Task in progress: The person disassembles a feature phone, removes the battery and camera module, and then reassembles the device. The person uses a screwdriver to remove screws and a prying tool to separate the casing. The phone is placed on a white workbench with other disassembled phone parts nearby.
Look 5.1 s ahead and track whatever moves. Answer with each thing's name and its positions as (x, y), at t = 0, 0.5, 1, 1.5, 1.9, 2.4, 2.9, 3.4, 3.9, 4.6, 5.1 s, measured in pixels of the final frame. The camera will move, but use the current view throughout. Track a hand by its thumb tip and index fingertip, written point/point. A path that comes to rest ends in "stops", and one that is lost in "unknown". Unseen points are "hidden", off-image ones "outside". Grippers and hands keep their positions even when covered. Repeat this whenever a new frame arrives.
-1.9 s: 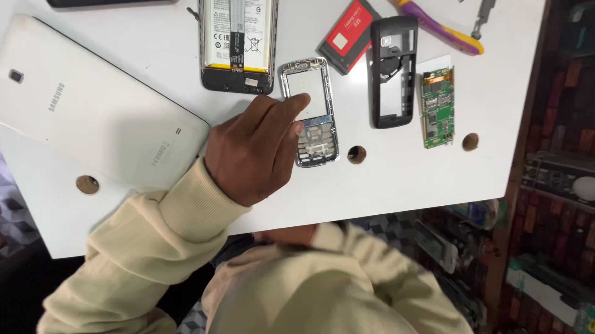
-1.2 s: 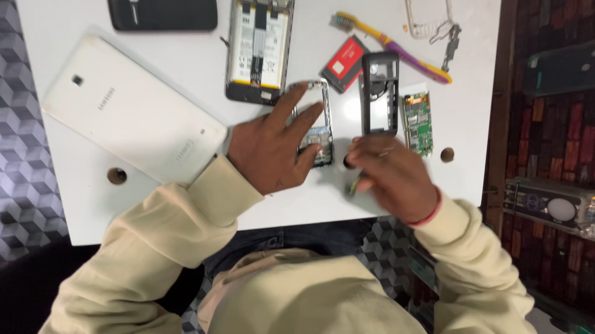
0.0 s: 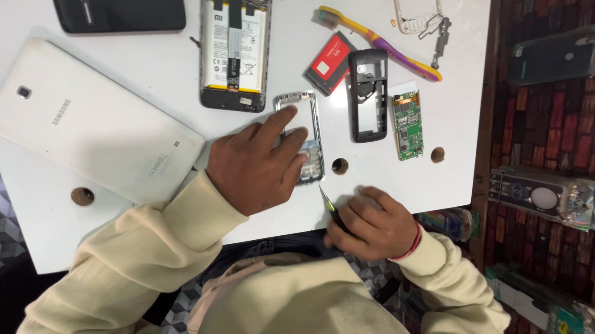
silver phone front housing with keypad: (301, 139) (308, 170) stops
green circuit board: (407, 123) (407, 123) (407, 123) (398, 137) (397, 131) (397, 138) (406, 145) (351, 179) (309, 173) (302, 173) (298, 175)
green and black screwdriver: (334, 212) (494, 94) (418, 91) (420, 94) (425, 96) (406, 104) (430, 110) (386, 142) (323, 140) (328, 133) (321, 140)
left hand: (300, 158)/(300, 135) (308, 162)/(309, 151) (293, 123)/(311, 117) (298, 136)/(310, 128) (304, 140)/(310, 134) (305, 140)/(311, 134) (302, 143)/(309, 138) (280, 117)/(300, 91) (277, 126)/(291, 116) (279, 151)/(286, 138) (282, 149)/(289, 138)
right hand: (325, 239)/(331, 221) (473, 83)/(470, 71) (394, 101)/(395, 83) (403, 100)/(399, 89) (385, 141)/(400, 87) (385, 161)/(394, 105) (409, 131)/(425, 117) (367, 158)/(378, 147) (329, 148)/(316, 148) (331, 140)/(318, 143) (319, 149)/(310, 148)

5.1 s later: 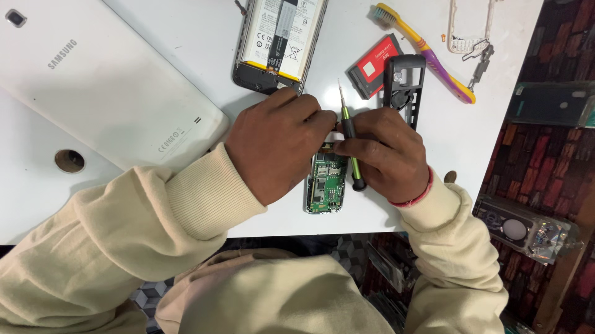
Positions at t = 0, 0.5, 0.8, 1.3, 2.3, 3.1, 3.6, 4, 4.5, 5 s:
silver phone front housing with keypad: (325, 167) (325, 167) (325, 167) (325, 167) (325, 167) (325, 167) (325, 167) (331, 179) (335, 178) (335, 170)
green circuit board: (326, 173) (326, 178) (328, 178) (328, 177) (332, 177) (334, 179) (330, 179) (327, 187) (334, 172) (340, 174)
green and black screwdriver: (350, 137) (345, 142) (349, 138) (413, 121) (462, 141) (397, 225) (341, 215) (338, 220) (341, 223) (371, 218)
left hand: (306, 139)/(317, 129) (303, 155)/(314, 138) (319, 152)/(323, 143) (306, 158)/(324, 147) (301, 149)/(322, 150) (304, 149)/(326, 146) (308, 156)/(337, 140) (299, 202)/(365, 140) (307, 203)/(393, 145) (310, 216)/(386, 139)
right hand: (342, 146)/(339, 144) (344, 150)/(336, 148) (337, 149)/(341, 144) (388, 120)/(404, 120) (480, 165)/(451, 123) (356, 204)/(374, 186) (319, 206)/(342, 194) (317, 207)/(348, 199) (322, 210)/(342, 195) (340, 182)/(371, 190)

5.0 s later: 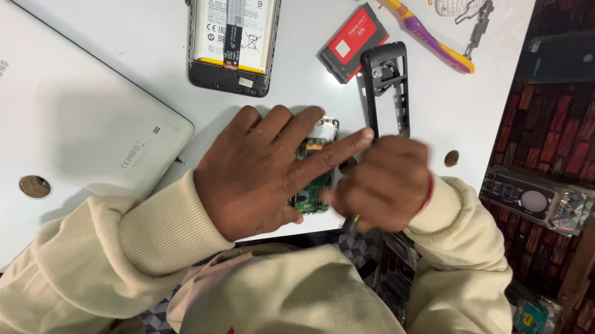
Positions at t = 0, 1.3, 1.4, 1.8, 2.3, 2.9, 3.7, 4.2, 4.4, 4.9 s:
silver phone front housing with keypad: (315, 166) (305, 148) (305, 154) stops
green circuit board: (315, 173) (300, 165) stops
black phone back frame: (387, 93) (326, 145) (315, 144) (312, 153) (314, 151) (318, 157) (310, 153) stops
green and black screwdriver: (355, 217) (347, 203) (341, 194) (382, 169) (344, 210) (344, 224) (337, 219) stops
left hand: (295, 215)/(364, 130) (284, 120)/(304, 96) (277, 127)/(304, 97) (272, 129)/(303, 87) (277, 135)/(298, 104) (273, 139)/(296, 107) (272, 137)/(295, 107) (273, 132)/(302, 103) (275, 135)/(300, 108) (278, 133)/(304, 112)
right hand: (319, 180)/(354, 186) (316, 169)/(342, 178) (304, 166)/(332, 172) (329, 142)/(353, 138) (315, 201)/(347, 145) (312, 201)/(358, 174) (296, 197)/(335, 174) (301, 198)/(340, 178) (303, 197)/(333, 184) (296, 197)/(326, 180)

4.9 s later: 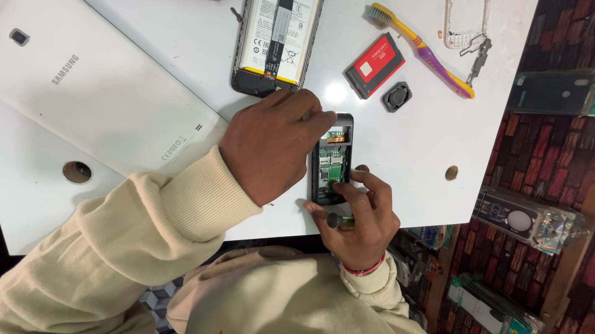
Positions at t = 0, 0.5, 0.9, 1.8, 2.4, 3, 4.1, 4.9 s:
black phone back frame: (332, 160) (336, 157) (349, 158) (349, 161) (356, 162) (351, 162) (335, 156) (332, 155)
green and black screwdriver: (345, 221) (346, 221) (356, 224) (359, 226) (359, 229) (359, 227) (343, 224) (343, 224)
left hand: (300, 138)/(326, 120) (301, 140)/(328, 114) (302, 141)/(330, 110) (305, 141)/(329, 112) (299, 146)/(321, 141) (294, 141)/(310, 135) (304, 137)/(298, 136) (314, 131)/(314, 120)
right hand: (309, 199)/(339, 185) (317, 196)/(356, 177) (332, 198)/(369, 195) (333, 201)/(367, 203) (335, 206)/(370, 207) (333, 205)/(368, 203) (322, 194)/(339, 179) (311, 194)/(343, 179)

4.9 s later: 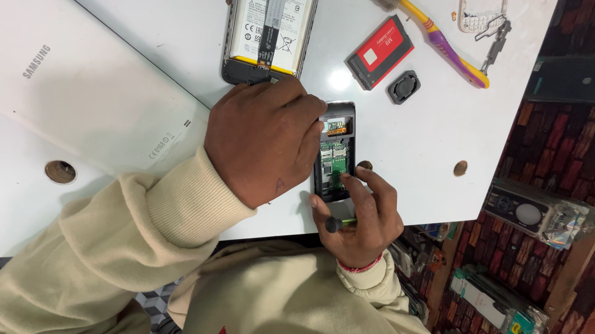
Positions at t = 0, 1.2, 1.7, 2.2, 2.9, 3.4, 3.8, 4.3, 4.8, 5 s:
green circuit board: (334, 158) (336, 158) (348, 167) (357, 162) (357, 134) (347, 136) (349, 141) (351, 133) (354, 127) (350, 123)
black phone back frame: (335, 152) (336, 153) (348, 160) (355, 151) (349, 121) (343, 125) (343, 131) (342, 123) (347, 114) (342, 110)
green and black screwdriver: (345, 224) (343, 224) (354, 226) (410, 170) (412, 131) (413, 117) (380, 147) (374, 155) (379, 141) (372, 130)
left hand: (315, 128)/(315, 115) (316, 135)/(328, 104) (342, 159)/(353, 116) (341, 146)/(357, 97) (337, 126)/(336, 60) (330, 122)/(331, 65) (326, 122)/(325, 76) (324, 117)/(321, 71) (328, 126)/(327, 53) (329, 121)/(324, 52)
right hand: (312, 192)/(346, 176) (309, 201)/(339, 176) (327, 207)/(365, 171) (380, 153)/(377, 131) (374, 97)/(367, 88) (380, 111)/(361, 94) (349, 165)/(364, 102) (347, 154)/(358, 105) (353, 131)/(366, 96) (351, 131)/(361, 89)

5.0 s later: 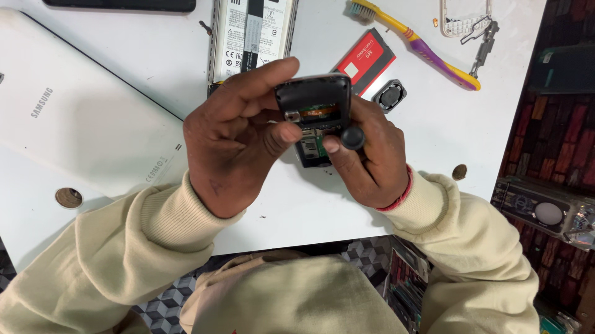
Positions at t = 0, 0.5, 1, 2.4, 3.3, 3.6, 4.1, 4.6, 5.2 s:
silver phone front housing with keypad: hidden hidden hidden hidden hidden (329, 129) (329, 133) (315, 107) (308, 109)
green circuit board: (316, 135) (310, 131) (291, 98) (332, 106) (328, 132) (326, 147) (329, 152) (321, 108) (311, 102)
black phone back frame: (315, 122) (305, 120) (284, 87) (328, 105) (322, 129) (328, 141) (328, 148) (316, 105) (307, 101)
green and black screwdriver: (351, 138) (341, 141) (359, 125) (423, 90) (401, 92) (388, 115) (396, 129) (402, 100) (371, 133)
left hand: (297, 134)/(287, 70) (284, 123)/(268, 74) (253, 95)/(224, 54) (269, 98)/(286, 100) (286, 114)/(301, 116) (296, 138)/(304, 120) (307, 145)/(305, 115) (252, 89)/(249, 44) (259, 89)/(255, 60)
right hand: (331, 140)/(337, 99) (322, 155)/(327, 99) (326, 138)/(328, 117) (399, 86)/(380, 114) (385, 102)/(359, 107) (360, 146)/(348, 132) (360, 148)/(359, 143) (376, 131)/(379, 81) (321, 164)/(366, 107)

